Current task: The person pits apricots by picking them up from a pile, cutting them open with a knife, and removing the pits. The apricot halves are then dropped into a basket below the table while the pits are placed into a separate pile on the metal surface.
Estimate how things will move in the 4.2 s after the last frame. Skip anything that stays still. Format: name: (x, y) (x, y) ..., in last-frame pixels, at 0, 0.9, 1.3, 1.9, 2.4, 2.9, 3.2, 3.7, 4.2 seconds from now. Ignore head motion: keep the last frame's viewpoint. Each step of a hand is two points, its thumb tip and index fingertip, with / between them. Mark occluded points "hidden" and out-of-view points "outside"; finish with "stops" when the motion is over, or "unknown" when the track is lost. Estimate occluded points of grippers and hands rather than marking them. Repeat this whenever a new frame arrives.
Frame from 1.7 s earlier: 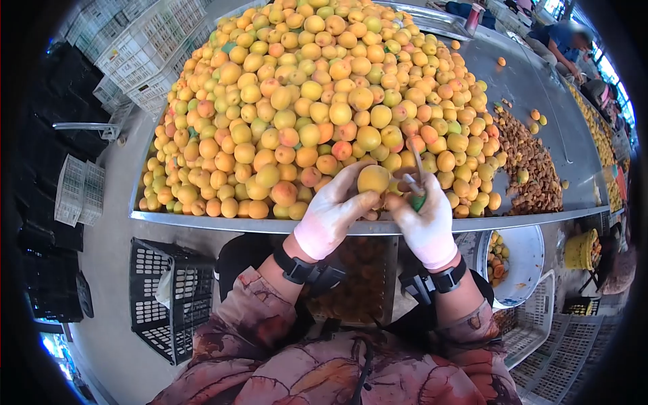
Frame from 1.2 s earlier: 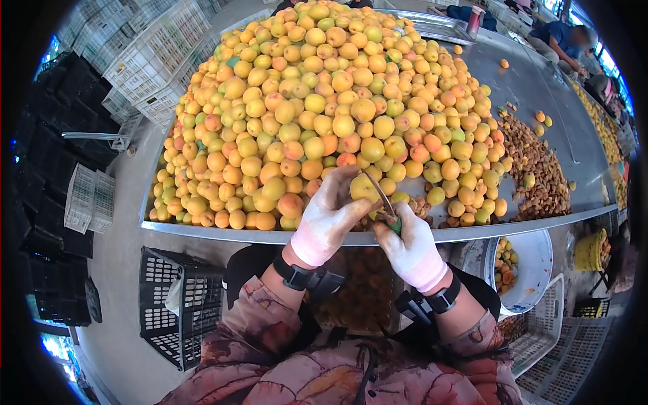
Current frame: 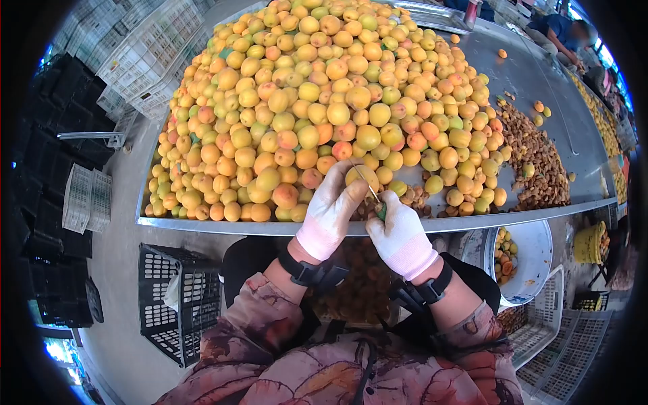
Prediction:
curved knife with green handle: (376, 197) (367, 204) (405, 186) (377, 184) (358, 232) (354, 224) (365, 225) (400, 213) (418, 179)
yellow apricot: (360, 181) (351, 183) (351, 180) (359, 194) (358, 218) (357, 242) (356, 256) (328, 223) (347, 228)
left hand: (361, 181)/(364, 165) (355, 191)/(353, 178) (338, 174)/(351, 164) (357, 193)/(365, 193) (354, 206)/(365, 213) (350, 211)/(365, 212) (358, 231)/(368, 238) (304, 184)/(345, 209) (325, 188)/(361, 217)
right hand: (375, 219)/(380, 203) (367, 223)/(377, 210) (380, 200)/(383, 191) (364, 196)/(376, 193) (348, 235)/(363, 225) (351, 231)/(362, 230) (352, 225)/(354, 224) (376, 217)/(366, 211) (384, 180)/(377, 167)

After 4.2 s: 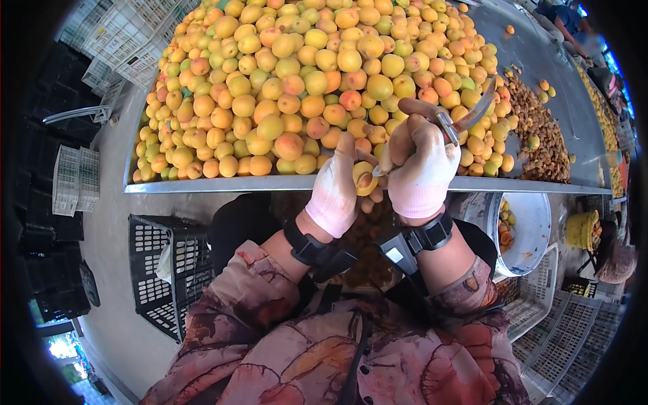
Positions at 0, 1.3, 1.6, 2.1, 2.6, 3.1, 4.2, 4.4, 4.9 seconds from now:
curved knife with green handle: (448, 127) (387, 130) (414, 127) (455, 124) (433, 156) (384, 139) (408, 137) (397, 146) (416, 171)
yellow apricot: (363, 179) hidden (370, 167) (368, 171) (361, 191) hidden hidden hidden hidden
orange apricot: hidden hidden hidden hidden hidden hidden (299, 147) (295, 146) (361, 157)
left hand: (341, 133)/(377, 167) (377, 168)/(386, 162) (374, 163)/(381, 142) (377, 184)/(378, 137) (388, 186)/(388, 157) (347, 134)/(349, 106) (308, 152)/(289, 136) (306, 156)/(284, 136) (364, 169)/(358, 126)
right hand: (411, 125)/(402, 111) (372, 116)/(363, 109) (401, 122)/(396, 107) (419, 119)/(401, 106) (387, 152)/(393, 156) (360, 147)/(357, 149) (401, 153)/(407, 142) (394, 168)/(399, 150) (408, 197)/(406, 180)

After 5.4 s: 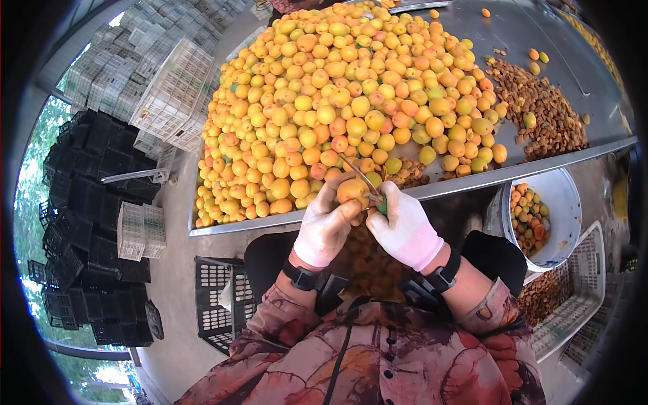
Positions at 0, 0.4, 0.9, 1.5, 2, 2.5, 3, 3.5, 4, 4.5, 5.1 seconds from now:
curved knife with green handle: (371, 189) (378, 180) (392, 172) (381, 188) (383, 181) (382, 182) (377, 185) (403, 182) (393, 175) (408, 169) (416, 155)
orange apricot: (352, 193) (362, 189) (363, 172) (358, 173) (370, 168) (372, 168) (366, 171) (336, 161) (345, 176) (354, 191) (367, 219)
left hand: (352, 203)/(356, 175) (364, 196)/(368, 176) (355, 178)/(367, 155) (347, 180)/(357, 151) (361, 165)/(365, 149) (360, 158)/(373, 153) (356, 163)/(370, 159) (336, 160)/(342, 160) (377, 176)/(379, 185) (350, 183)/(362, 178) (346, 188)/(377, 204)
right hand: (373, 212)/(381, 195) (378, 204)/(385, 187) (388, 198)/(387, 202) (379, 211)/(381, 194) (380, 205)/(388, 188) (382, 204)/(390, 192) (381, 204)/(389, 194) (393, 193)/(395, 182) (382, 186)/(393, 186) (387, 183)/(387, 185) (401, 154)/(391, 174)

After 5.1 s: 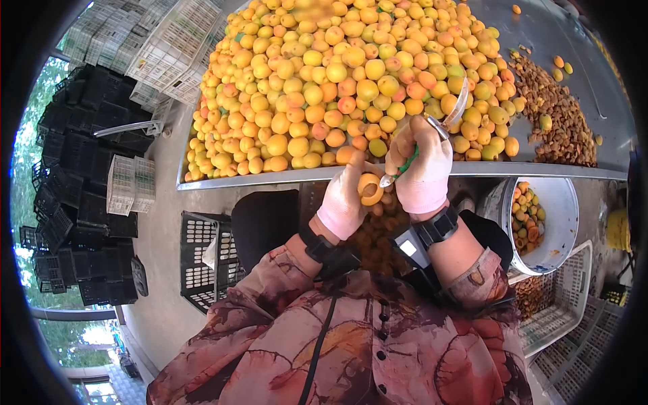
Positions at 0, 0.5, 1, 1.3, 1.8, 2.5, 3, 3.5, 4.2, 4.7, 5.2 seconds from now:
curved knife with green handle: (435, 129) (445, 125) (463, 104) (460, 95) (483, 98) (487, 93) (431, 104) (424, 114) (382, 156) stops
orange apricot: (370, 189) (380, 178) (409, 151) (411, 147) (415, 139) (405, 114) (361, 141) hidden hidden hidden hidden
yellow-green apricot: hidden hidden hidden hidden hidden hidden (381, 146) (377, 133) (359, 136) (365, 136) (374, 134)
left hand: (351, 152)/(382, 174) (359, 137)/(389, 166) (394, 109)/(413, 136) (404, 106)/(422, 128) (404, 98)/(423, 123) (392, 83)/(412, 98) (365, 141)/(360, 135) (383, 146)/(380, 130) (363, 149)/(359, 120) (366, 145)/(364, 119) (375, 140)/(376, 118)
right hand: (418, 124)/(405, 144) (424, 119)/(424, 140) (438, 97)/(435, 104) (437, 89)/(435, 105) (461, 85)/(460, 112) (460, 82)/(455, 101) (416, 114)/(417, 113) (415, 134)/(415, 129) (378, 177)/(383, 163) (381, 176)/(386, 159) (386, 174)/(392, 152)

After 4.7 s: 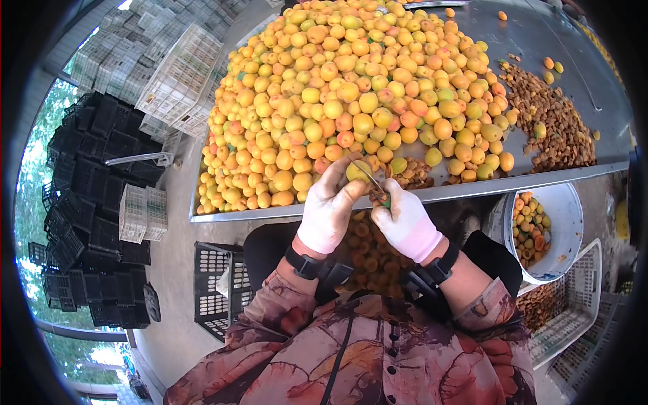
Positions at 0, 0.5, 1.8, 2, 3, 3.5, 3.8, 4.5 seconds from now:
curved knife with green handle: (379, 188) (381, 185) (405, 167) (400, 161) (380, 200) (390, 192) (394, 184) (437, 161)
yellow-green apricot: (358, 172) (366, 170) (349, 163) hidden hidden (350, 207) (340, 206) (385, 213)
left hand: (358, 182)/(357, 156) (367, 175)/(369, 154) (341, 158)/(355, 158) (372, 172)/(379, 173) (370, 186)/(382, 201) (340, 184)/(357, 205) (326, 182)/(350, 202) (376, 187)/(387, 200)
right hand: (376, 207)/(381, 191) (382, 204)/(387, 183) (388, 185)/(391, 175) (388, 173)/(392, 169) (371, 205)/(380, 198) (371, 201)/(371, 200) (374, 190)/(368, 179) (416, 156)/(407, 144)

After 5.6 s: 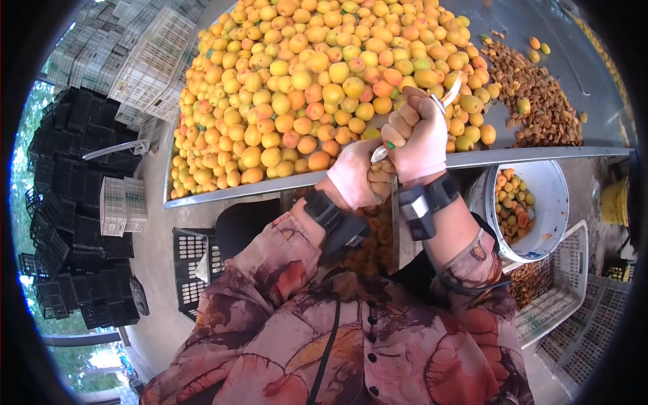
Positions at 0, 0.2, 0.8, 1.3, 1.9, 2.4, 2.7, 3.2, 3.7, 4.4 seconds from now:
curved knife with green handle: (435, 104) (439, 98) (353, 120) (382, 109) (352, 145) (343, 158) (348, 154) (355, 156) (356, 151) (419, 120)
deep orange apricot: (319, 161) (319, 161) (319, 161) (319, 161) (313, 146) (320, 144) (328, 138) (341, 138) (341, 140) (352, 159)
left hand: (384, 146)/(385, 152) (380, 128)/(383, 138) (350, 140)/(352, 119) (304, 155)/(298, 156) (303, 145)/(315, 135) (309, 144)/(324, 126) (313, 135)/(327, 122) (329, 132)/(341, 122) (330, 130)/(342, 126) (342, 145)/(358, 145)
right hand: (413, 102)/(404, 91) (420, 92)/(411, 83) (349, 138)/(357, 122) (376, 125)/(384, 101) (346, 162)/(351, 154) (342, 176)/(348, 161) (349, 173)/(356, 155) (355, 172)/(362, 155) (354, 171)/(360, 156) (396, 132)/(389, 125)

